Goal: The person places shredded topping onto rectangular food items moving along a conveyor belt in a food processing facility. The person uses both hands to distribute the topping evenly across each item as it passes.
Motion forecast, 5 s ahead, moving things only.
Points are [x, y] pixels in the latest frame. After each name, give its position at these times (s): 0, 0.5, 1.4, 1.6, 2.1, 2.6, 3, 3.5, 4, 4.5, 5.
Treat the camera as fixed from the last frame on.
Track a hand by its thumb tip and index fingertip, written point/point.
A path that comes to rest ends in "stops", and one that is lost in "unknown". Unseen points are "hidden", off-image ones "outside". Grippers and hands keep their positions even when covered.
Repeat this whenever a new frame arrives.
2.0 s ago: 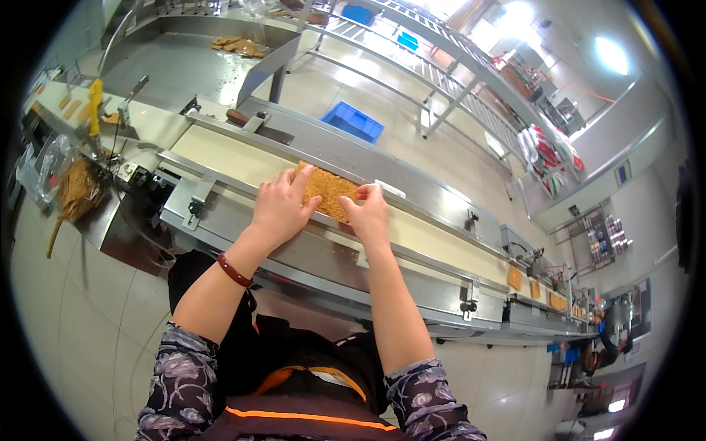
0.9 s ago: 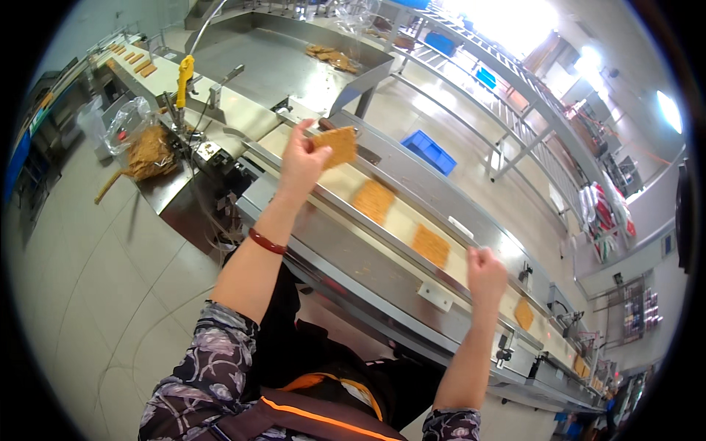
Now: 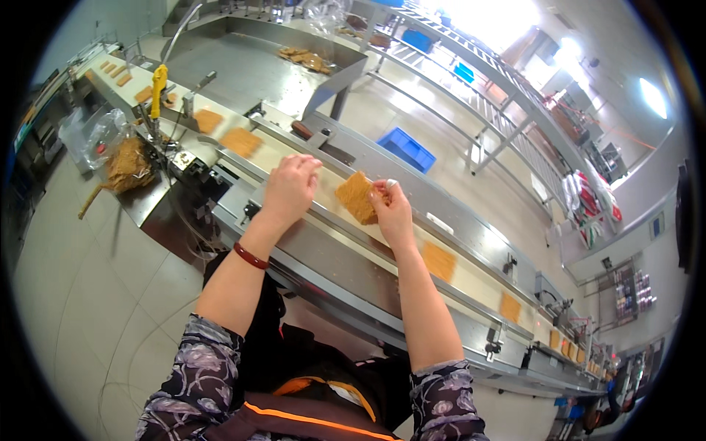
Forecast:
square golden cracker: [357, 196] [368, 221] hidden hidden hidden hidden hidden hidden hidden hidden hidden
left hand: [315, 177]/[318, 163] [326, 191]/[325, 180] [330, 196]/[328, 190] [324, 193]/[322, 188] stops
right hand: [376, 197]/[378, 191] [423, 205]/[429, 213] [436, 210]/[433, 212] [436, 208]/[431, 211] [435, 208]/[432, 213] [437, 207]/[432, 213] [435, 207]/[431, 214] [432, 208]/[427, 216] [429, 207]/[423, 216] stops

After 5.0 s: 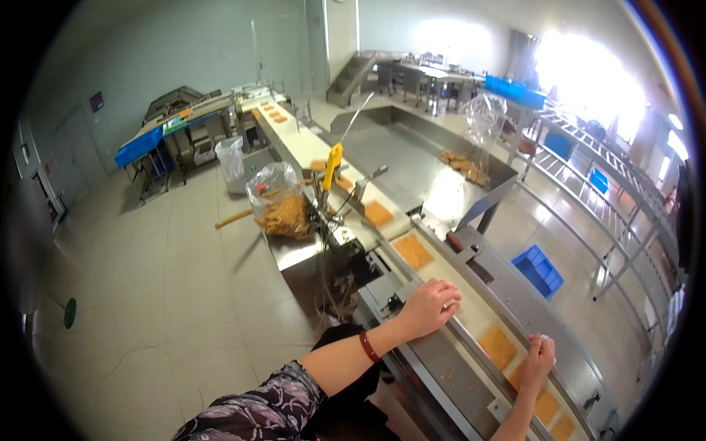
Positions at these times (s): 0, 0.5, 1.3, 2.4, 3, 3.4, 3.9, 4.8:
square golden cracker: hidden hidden hidden hidden [381, 214] [381, 214] [491, 332] [539, 399]
square golden cracker: hidden hidden hidden hidden [318, 165] [318, 165] [449, 283] [456, 299]
left hand: [456, 306]/[455, 300] [456, 306]/[455, 300] [452, 307]/[454, 300] [456, 309]/[456, 303] [454, 308]/[454, 300] [450, 305]/[452, 296] [443, 292]/[435, 270] [451, 277]/[459, 275]
right hand: [539, 335]/[532, 344] [537, 336]/[530, 344] [534, 336]/[528, 346] [536, 335]/[530, 343] [534, 335]/[529, 342] [522, 337]/[525, 345] [492, 334]/[508, 336] [512, 337]/[517, 341]

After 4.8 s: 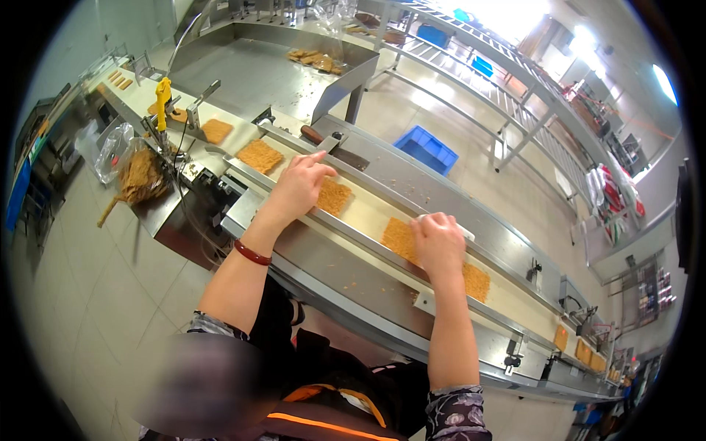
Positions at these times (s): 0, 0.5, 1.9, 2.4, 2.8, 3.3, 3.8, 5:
square golden cracker: [332, 196] [413, 244] hidden hidden hidden hidden hidden hidden
left hand: [320, 174]/[329, 170] [336, 201]/[332, 200] [322, 191]/[321, 191] [328, 194]/[327, 191] [330, 194]/[329, 193] [330, 195]/[328, 193] [329, 195]/[327, 192] [354, 224]/[353, 200]
right hand: [415, 222]/[422, 225] [439, 214]/[437, 214] [441, 211]/[434, 218] [443, 210]/[435, 220] [443, 210]/[435, 221] [443, 210]/[436, 221] [443, 211]/[435, 221] [438, 211]/[430, 222]

